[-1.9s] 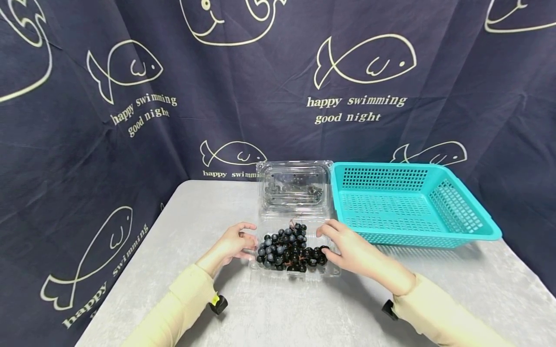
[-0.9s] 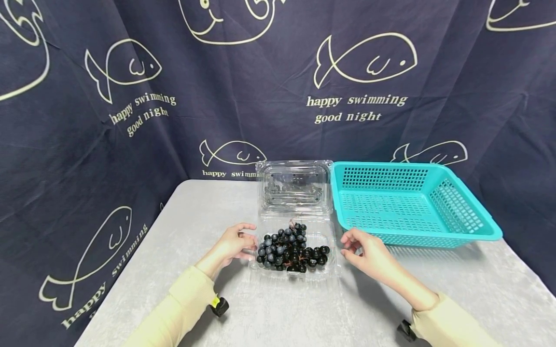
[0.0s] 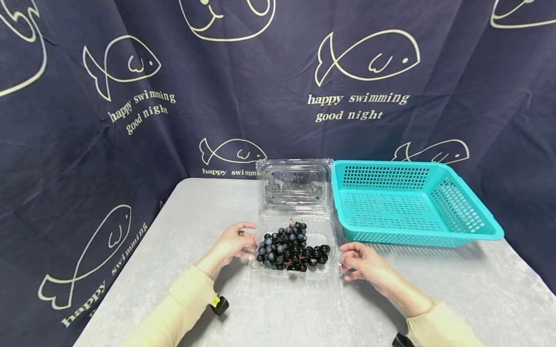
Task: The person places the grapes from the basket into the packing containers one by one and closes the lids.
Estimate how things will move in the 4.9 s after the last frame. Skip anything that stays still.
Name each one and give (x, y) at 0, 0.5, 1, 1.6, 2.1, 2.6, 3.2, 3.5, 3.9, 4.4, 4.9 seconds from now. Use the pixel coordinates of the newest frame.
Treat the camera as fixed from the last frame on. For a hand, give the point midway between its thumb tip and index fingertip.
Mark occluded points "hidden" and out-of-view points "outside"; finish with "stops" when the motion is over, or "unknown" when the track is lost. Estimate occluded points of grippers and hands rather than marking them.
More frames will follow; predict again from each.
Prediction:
left hand: (260, 236) (260, 236) (258, 228) (259, 213) (260, 199) (260, 186) (260, 174) (263, 167) (265, 161) (269, 160) (270, 162)

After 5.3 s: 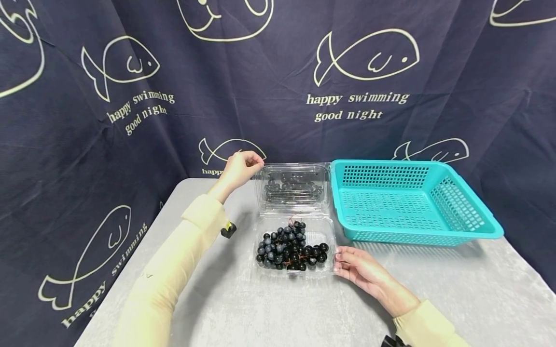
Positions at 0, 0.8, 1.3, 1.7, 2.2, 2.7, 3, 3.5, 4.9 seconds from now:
clear plastic clamshell container: (295, 222) (295, 224) (295, 226) (296, 230) (296, 232) (296, 234) (296, 236) (296, 238) (296, 242)
left hand: (267, 164) (263, 173) (263, 183) (262, 190) (265, 197) (272, 201) (277, 206) (287, 211) (292, 240)

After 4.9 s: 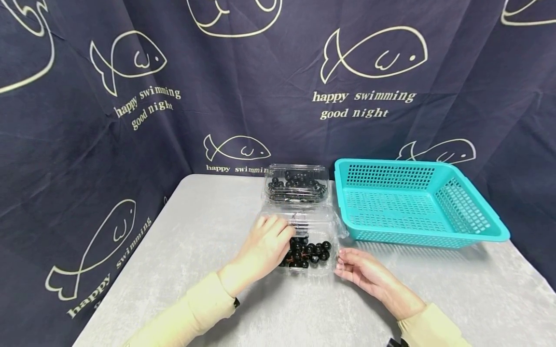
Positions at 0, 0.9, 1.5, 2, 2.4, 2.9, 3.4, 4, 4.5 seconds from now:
left hand: (295, 237) (291, 254) (296, 265) (294, 268) (293, 269) (292, 268) (282, 257) (263, 248) (259, 250)
right hand: (343, 257) (347, 256) (349, 257) (344, 263) (343, 265) stops

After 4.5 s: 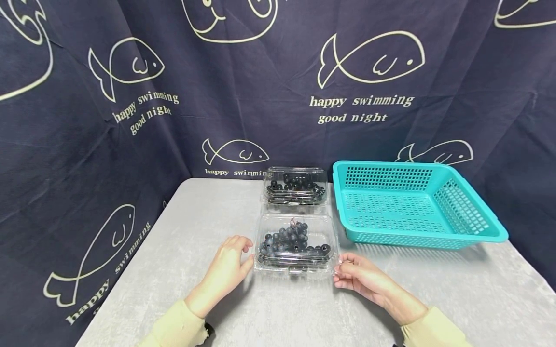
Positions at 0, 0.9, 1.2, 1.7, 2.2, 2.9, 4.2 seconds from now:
left hand: (257, 253) (255, 254) (256, 255) (259, 261) stops

